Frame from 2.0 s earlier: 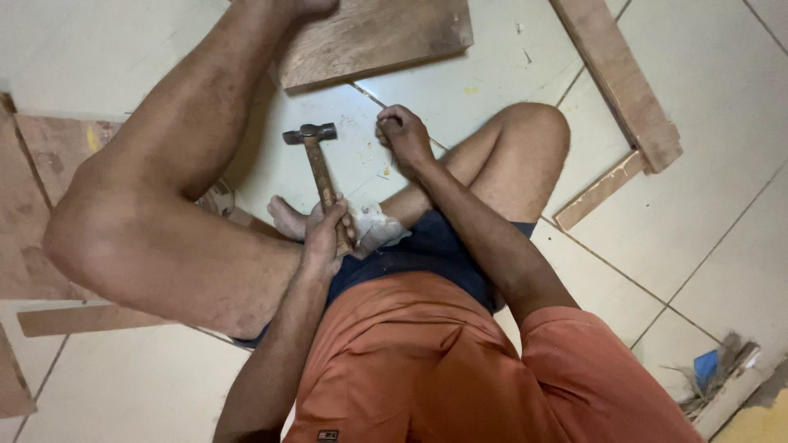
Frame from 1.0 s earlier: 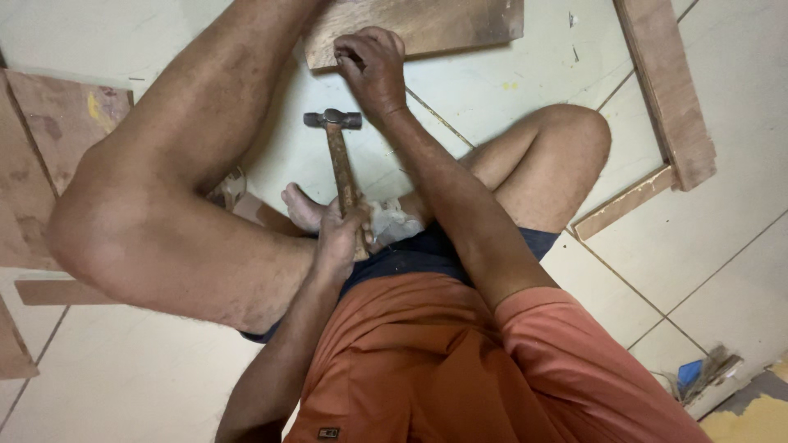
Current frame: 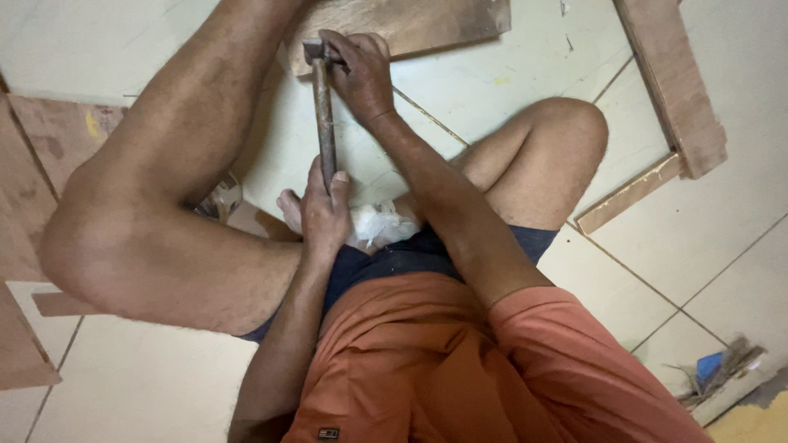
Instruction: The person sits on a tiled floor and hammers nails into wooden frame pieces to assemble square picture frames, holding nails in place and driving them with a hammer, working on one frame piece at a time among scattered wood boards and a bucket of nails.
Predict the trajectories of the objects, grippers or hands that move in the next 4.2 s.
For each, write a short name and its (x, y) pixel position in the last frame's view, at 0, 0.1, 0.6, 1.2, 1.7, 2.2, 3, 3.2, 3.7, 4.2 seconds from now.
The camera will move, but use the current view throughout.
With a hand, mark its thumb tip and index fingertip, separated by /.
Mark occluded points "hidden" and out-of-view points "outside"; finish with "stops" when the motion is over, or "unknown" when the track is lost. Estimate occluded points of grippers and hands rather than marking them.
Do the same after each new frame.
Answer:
hammer with wooden handle: (324, 113) (320, 111) (305, 114) (285, 93) (332, 137) (301, 120) (290, 99) (315, 132) (302, 105) (312, 135)
left hand: (339, 175)/(324, 151) (339, 179)/(324, 155) (331, 179)/(309, 152) (314, 166)/(296, 140) (348, 202)/(328, 174) (333, 184)/(317, 171) (324, 169)/(316, 164) (334, 178)/(322, 174) (326, 171)/(322, 173) (329, 190)/(340, 206)
right hand: (323, 60)/(322, 29) (323, 63)/(322, 29) (325, 73)/(326, 26) (349, 68)/(344, 13) (352, 66)/(347, 15) (353, 64)/(339, 18) (353, 67)/(340, 22) (357, 63)/(338, 21) (358, 58)/(340, 16) (365, 87)/(358, 37)

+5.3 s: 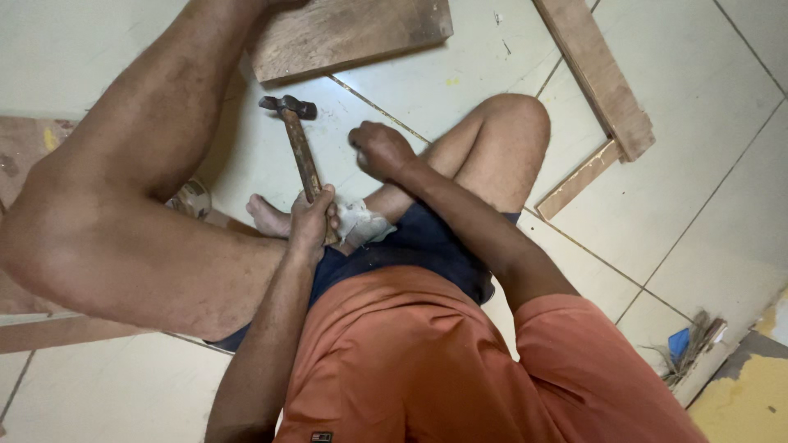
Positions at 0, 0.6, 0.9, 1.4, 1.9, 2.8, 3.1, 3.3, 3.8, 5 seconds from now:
hammer with wooden handle: (303, 156) (302, 152) (303, 151) (304, 152) (309, 142) (304, 111) (284, 100) (283, 99) (269, 124) (274, 128)
small metal nail: hidden (338, 82) (337, 78) (322, 65) (323, 62) (319, 62) hidden hidden hidden hidden
left hand: (330, 186)/(328, 195) (331, 188)/(329, 197) (333, 188)/(331, 196) (334, 190)/(334, 200) (334, 190)/(329, 197) (316, 160)/(313, 165) (305, 169)/(311, 166) (311, 170)/(306, 162) (310, 183)/(303, 169) (306, 183)/(299, 177)
right hand: (361, 150)/(357, 146) (346, 89)/(341, 81) (344, 83)/(340, 71) (320, 65)/(320, 64) (321, 67)/(321, 46) (319, 68)/(320, 40) (343, 84)/(347, 21) (343, 75)/(347, 18) (346, 73)/(345, 22) (354, 69)/(344, 18)

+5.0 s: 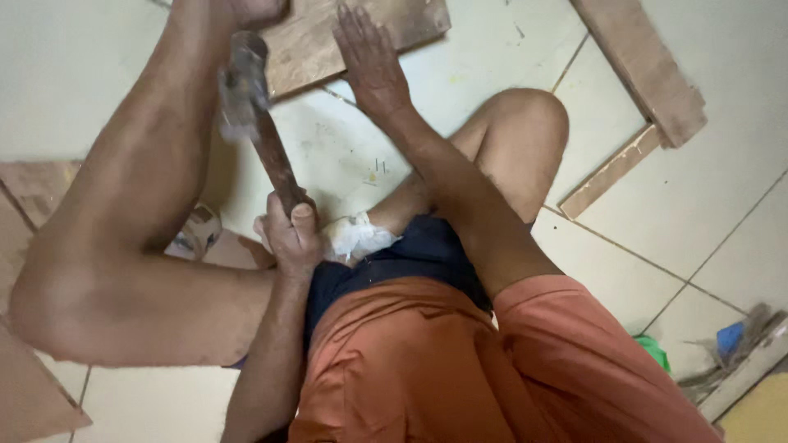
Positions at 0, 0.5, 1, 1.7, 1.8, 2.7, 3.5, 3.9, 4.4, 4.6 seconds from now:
hammer with wooden handle: (270, 148) (293, 154) (311, 160) (316, 154) (316, 153) (317, 134) (313, 136) (323, 149) (323, 154) (324, 155)
small metal nail: hidden hidden hidden hidden hidden (356, 165) (359, 160) (364, 112) (374, 32) (361, 37)
left hand: (306, 202)/(301, 192) (312, 207)/(319, 216) (338, 198)/(336, 211) (345, 193)/(339, 207) (345, 191)/(341, 204) (359, 171)/(354, 178) (357, 175)/(347, 167) (366, 193)/(357, 193) (363, 200)/(353, 197) (364, 203)/(352, 200)
right hand: (352, 67)/(334, 16) (354, 90)/(342, 38) (374, 159)/(383, 160) (380, 133)/(377, 129) (379, 143)/(376, 141) (358, 177)/(351, 156) (360, 165)/(356, 153) (363, 185)/(353, 171) (369, 39)/(362, 12) (364, 44)/(352, 22)

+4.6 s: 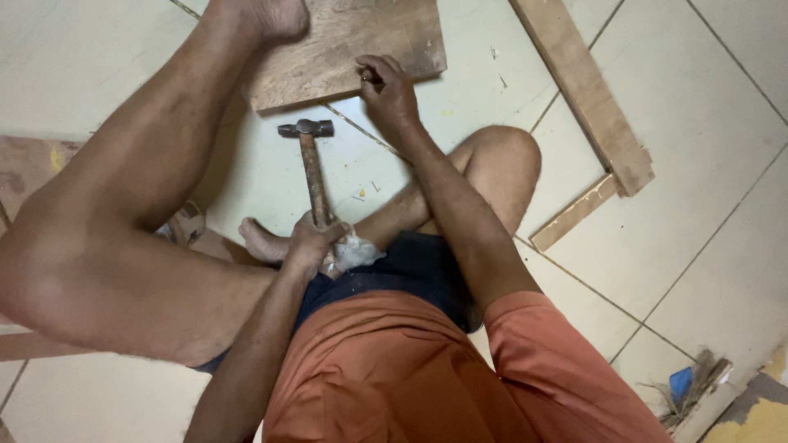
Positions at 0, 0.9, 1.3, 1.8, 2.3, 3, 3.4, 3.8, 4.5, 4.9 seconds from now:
hammer with wooden handle: (314, 176) (328, 168) (344, 129) (341, 128) (328, 135) (340, 137) (345, 144) (338, 173) (330, 151) (318, 125)
left hand: (347, 226)/(336, 222) (338, 220)/(325, 207) (350, 193)/(334, 170) (348, 186)/(330, 158) (332, 198)/(319, 169) (338, 177)/(328, 178) (331, 187)/(319, 178) (332, 198)/(320, 184) (332, 182)/(316, 167) (314, 173)/(299, 179)
right hand: (364, 80)/(356, 60) (363, 86)/(364, 56) (355, 88)/(363, 56) (360, 87)/(363, 57) (371, 102)/(382, 49) (385, 99)/(377, 50) (392, 96)/(375, 51) (391, 92)/(374, 49) (396, 95)/(374, 53) (398, 90)/(374, 51)

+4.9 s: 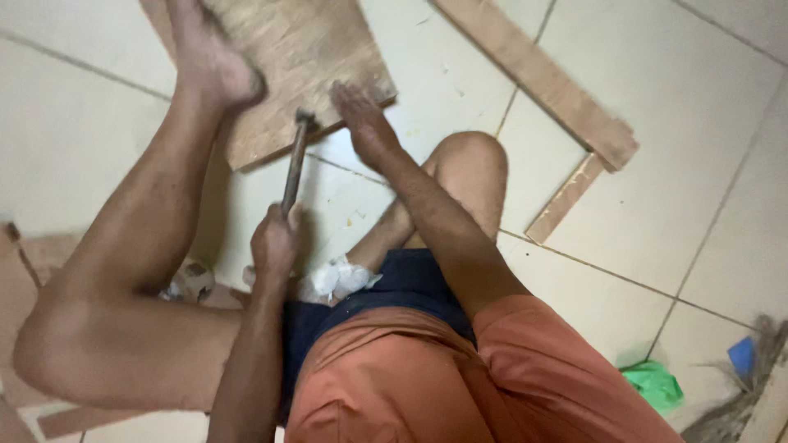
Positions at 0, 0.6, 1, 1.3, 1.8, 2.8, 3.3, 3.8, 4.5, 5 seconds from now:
hammer with wooden handle: (295, 166) (304, 211) (308, 213) (307, 210) (307, 213) (310, 212) (317, 211) (338, 154) (341, 146) (342, 147)
left hand: (299, 211)/(289, 219) (325, 245)/(323, 260) (329, 246)/(328, 260) (329, 245)/(328, 260) (328, 247)/(325, 258) (331, 248)/(327, 258) (332, 250)/(323, 252) (345, 202)/(332, 195) (340, 189)/(330, 179) (338, 183)/(329, 174)
right hand: (362, 119)/(331, 89) (383, 194)/(377, 192) (362, 207)/(360, 206) (346, 221)/(344, 220) (343, 223)/(338, 220) (367, 108)/(367, 98) (366, 109)/(369, 91) (366, 108)/(371, 88) (365, 110)/(370, 84) (381, 89)/(404, 63)

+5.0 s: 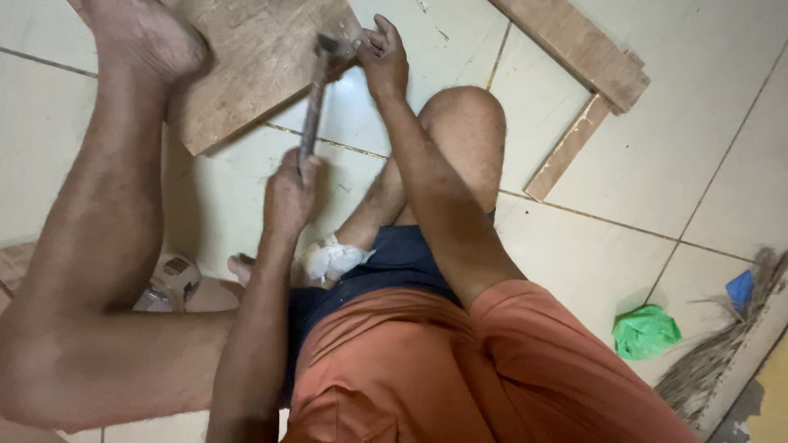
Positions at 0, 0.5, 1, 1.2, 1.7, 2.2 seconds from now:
hammer with wooden handle: (313, 111) (306, 97) (298, 108) (306, 110) (299, 111) (310, 173)
left hand: (314, 154)/(303, 143) (311, 151)/(304, 147) (309, 168)/(300, 156) (309, 162)/(302, 160) (302, 159)/(295, 160) (323, 196)/(325, 215)
right hand: (351, 33)/outside (352, 37)/(368, 10) (351, 38)/(365, 15) (352, 34)/(365, 8) (347, 35)/(360, 10) (337, 60)/(370, 22)

